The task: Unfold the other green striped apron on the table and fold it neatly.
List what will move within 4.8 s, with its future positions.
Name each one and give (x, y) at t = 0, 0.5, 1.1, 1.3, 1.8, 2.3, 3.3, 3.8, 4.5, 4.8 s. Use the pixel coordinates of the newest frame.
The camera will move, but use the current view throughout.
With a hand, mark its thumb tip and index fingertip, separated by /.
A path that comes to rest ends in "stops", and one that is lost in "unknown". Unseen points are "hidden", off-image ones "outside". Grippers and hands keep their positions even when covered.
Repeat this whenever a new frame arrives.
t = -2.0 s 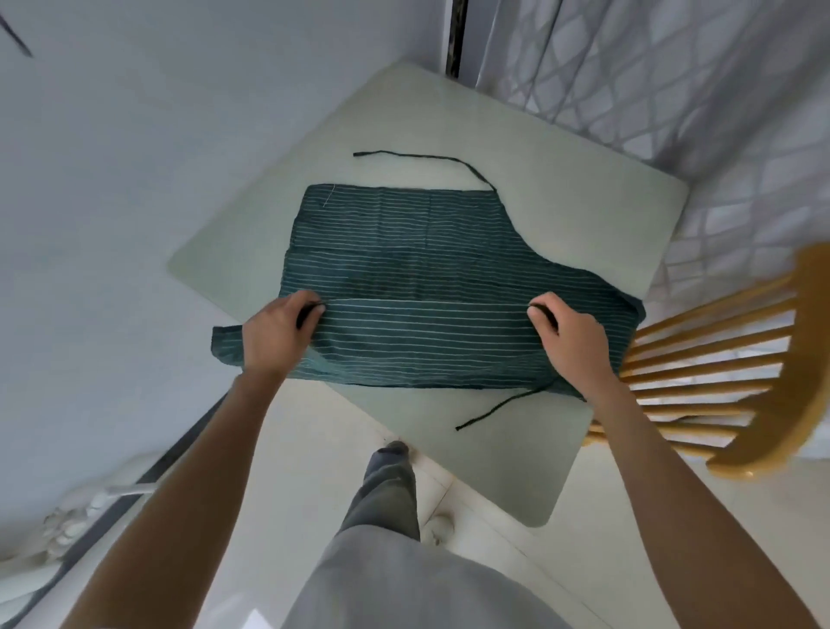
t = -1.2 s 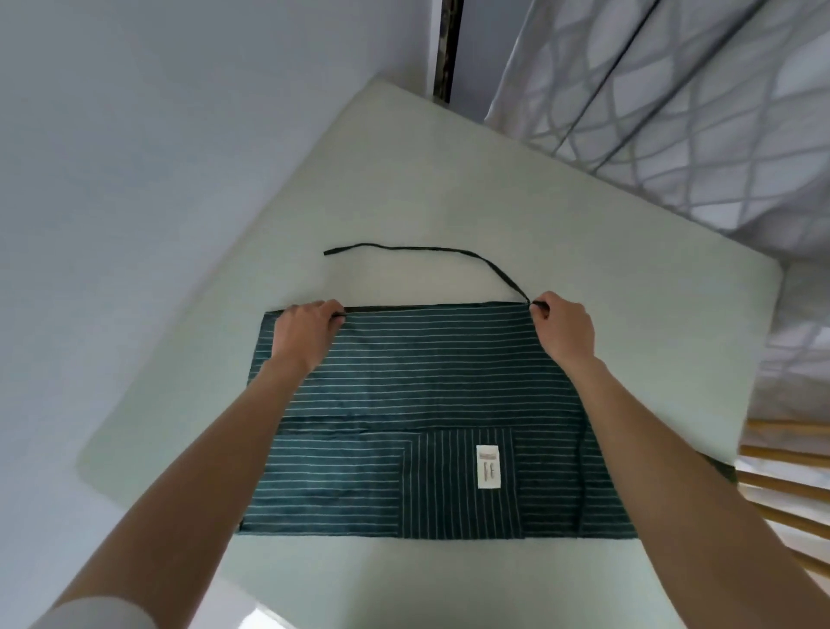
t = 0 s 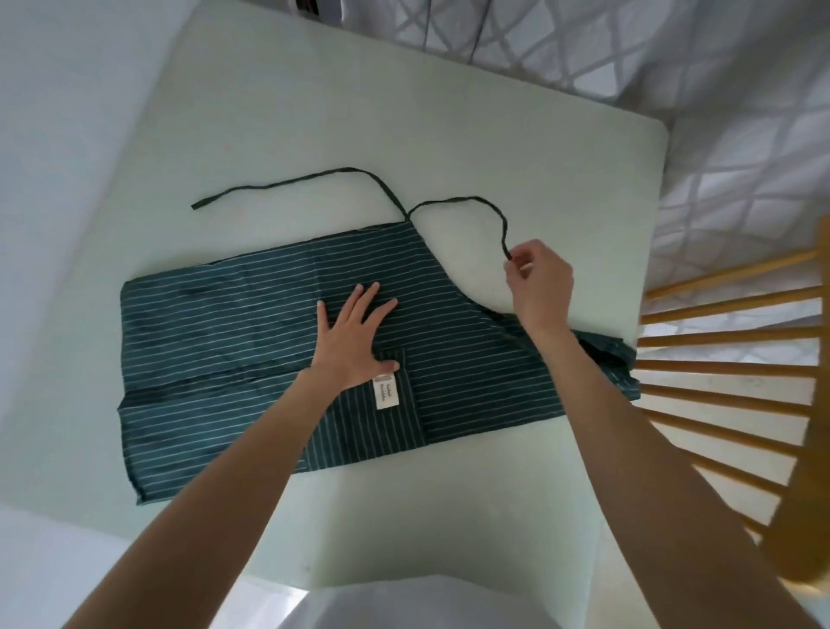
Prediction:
green striped apron: (357, 357) (351, 350) (404, 355) (399, 355) (408, 353) (404, 351) (391, 362) (363, 361) (319, 420) (273, 389)
left hand: (399, 363)/(394, 295) (500, 352)/(513, 329) (514, 366)/(519, 332) (522, 355)/(524, 328) (533, 328)/(516, 322) (527, 319)/(512, 312) (513, 391)/(490, 350) (306, 484)/(294, 450) (219, 513)/(224, 504) (162, 396)/(167, 386)
right hand: (511, 262)/(511, 253) (580, 381)/(588, 363) (610, 321)/(608, 315) (627, 317)/(627, 310) (589, 359)/(594, 347) (598, 329)/(598, 316) (553, 402)/(537, 384) (415, 438)/(403, 424) (429, 450)/(434, 439) (380, 323)/(392, 314)

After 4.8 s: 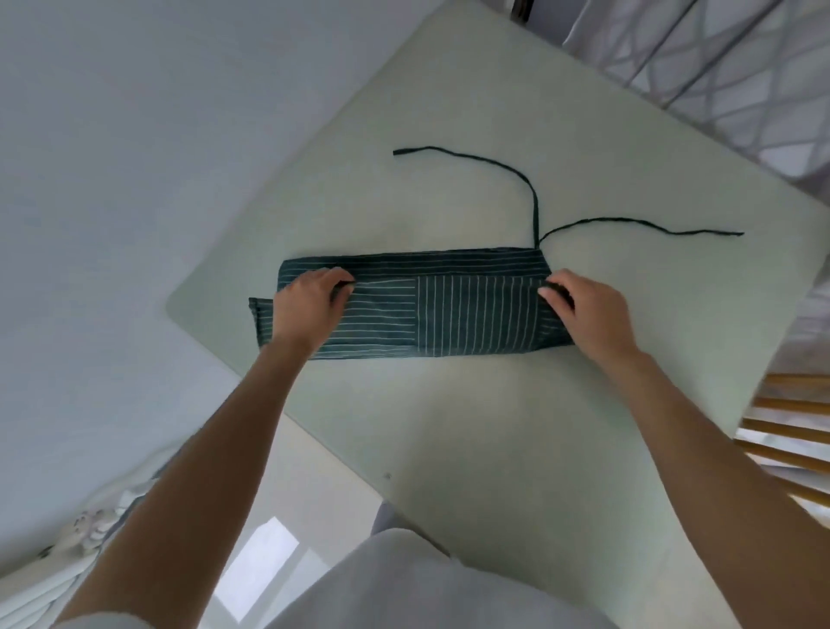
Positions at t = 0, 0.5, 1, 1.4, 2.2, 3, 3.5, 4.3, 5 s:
green striped apron: (434, 309) (452, 292) (483, 290) (497, 295) (502, 313) (512, 319) (502, 318) (530, 346) (621, 347)
left hand: (347, 282)/(348, 277) (350, 254)/(347, 253) (491, 297)/(493, 273) (505, 335)/(510, 285) (542, 368)/(534, 291) (502, 326)/(508, 297) (303, 323)/(293, 302) (394, 295)/(387, 281) (678, 399)/(675, 372)
right hand: (543, 288)/(550, 286) (521, 245)/(529, 248) (555, 349)/(587, 334) (672, 366)/(667, 366) (713, 320)/(719, 320) (586, 341)/(594, 310) (401, 343)/(402, 310) (465, 354)/(471, 325) (731, 393)/(721, 383)

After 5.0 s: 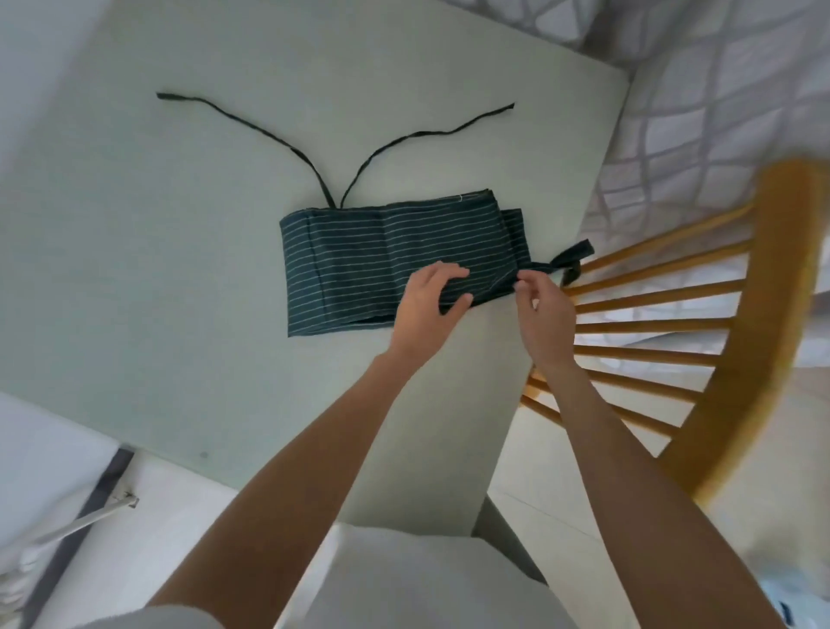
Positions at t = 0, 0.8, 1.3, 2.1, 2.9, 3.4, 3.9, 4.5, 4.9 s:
green striped apron: (402, 259) (417, 273) (421, 269) (427, 269) (444, 275) (472, 261) (472, 263) (476, 259) (478, 245)
left hand: (467, 298)/(463, 272) (338, 331)/(326, 297) (327, 326)/(301, 284) (310, 256)/(316, 236) (357, 346)/(359, 342) (433, 193)/(439, 195) (449, 206)/(464, 197) (446, 302)/(451, 250) (441, 289)/(435, 238)
right hand: (520, 278)/(518, 272) (521, 295)/(536, 275) (530, 270)/(543, 259) (436, 314)/(442, 293) (481, 328)/(478, 303) (512, 321)/(514, 316) (514, 296)/(518, 303) (484, 333)/(500, 288) (511, 276)/(517, 268)

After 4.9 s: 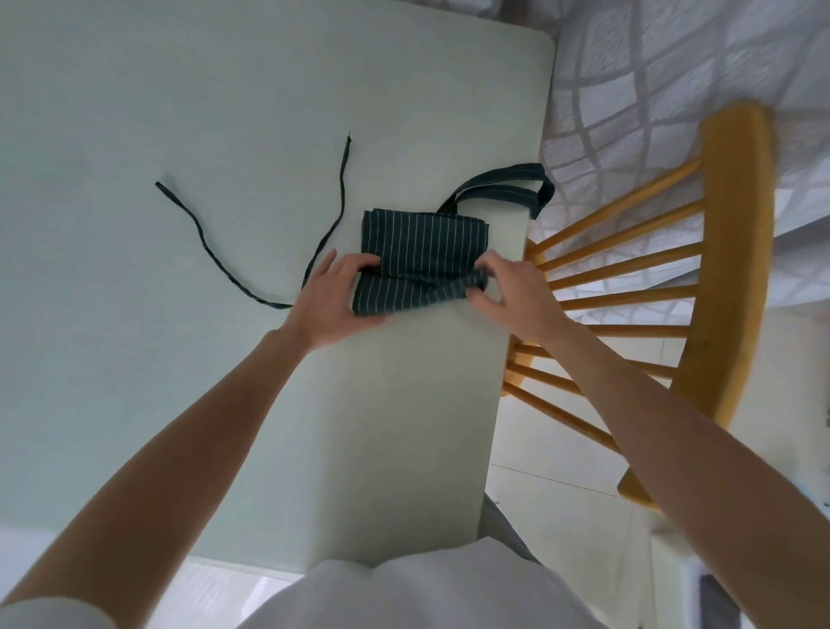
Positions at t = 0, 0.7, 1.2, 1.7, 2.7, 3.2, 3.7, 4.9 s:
green striped apron: (423, 259) (422, 299) (403, 347) (400, 348) (412, 399) (402, 365) (473, 281) (416, 342)
left hand: (393, 313)/(378, 258) (391, 265)/(382, 239) (444, 378)/(423, 307) (405, 374)/(377, 336) (400, 429)/(390, 395) (386, 386)/(367, 357) (373, 410)/(376, 406) (373, 380)/(387, 361)
right hand: (464, 285)/(470, 274) (464, 313)/(468, 295) (444, 356)/(439, 338) (421, 353)/(406, 325) (424, 417)/(415, 376) (402, 396)/(412, 352) (464, 302)/(482, 282) (423, 386)/(410, 325)

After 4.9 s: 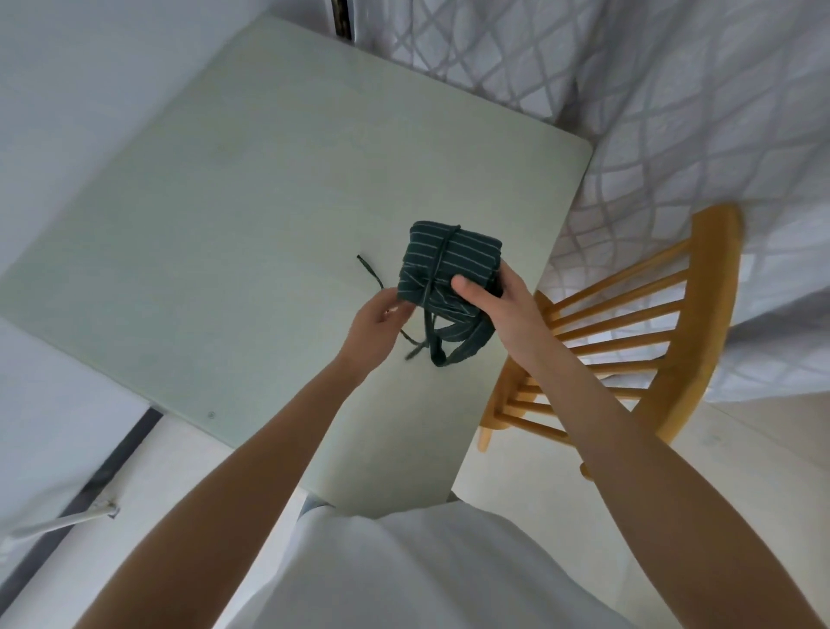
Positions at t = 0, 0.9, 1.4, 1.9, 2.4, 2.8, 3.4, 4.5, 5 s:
green striped apron: (450, 270) (403, 301) (385, 289) (378, 298) (397, 300) (400, 300) (385, 312) (381, 322) (380, 317)
left hand: (410, 299)/(423, 292) (369, 287)/(372, 290) (367, 285)/(372, 277) (362, 321)/(360, 318) (349, 282)/(343, 260) (366, 298)/(363, 290) (354, 251)/(356, 255) (356, 293)/(360, 291) (346, 287)/(350, 291)
right hand: (451, 279)/(450, 253) (397, 310)/(413, 298) (372, 288)/(394, 284) (374, 306)/(374, 299) (409, 292)/(398, 286) (395, 274)/(388, 276) (362, 281)/(373, 292) (375, 291)/(372, 291) (388, 300)/(383, 301)

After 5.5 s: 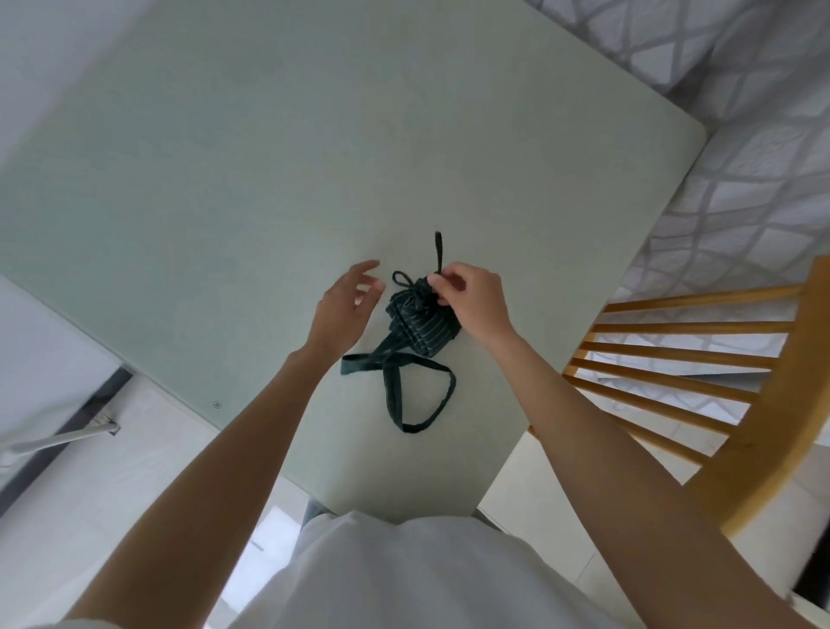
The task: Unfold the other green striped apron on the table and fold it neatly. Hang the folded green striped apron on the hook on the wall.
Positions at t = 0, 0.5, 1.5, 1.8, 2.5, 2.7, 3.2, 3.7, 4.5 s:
green striped apron: (423, 318) (422, 311) (174, 343) (5, 321) outside hidden hidden hidden hidden
left hand: (382, 282)/(380, 268) (369, 359)/(367, 349) (12, 247)/(13, 199) outside unknown
right hand: (430, 277)/(433, 287) (425, 437)/(418, 414) (135, 225)/(170, 274) outside unknown

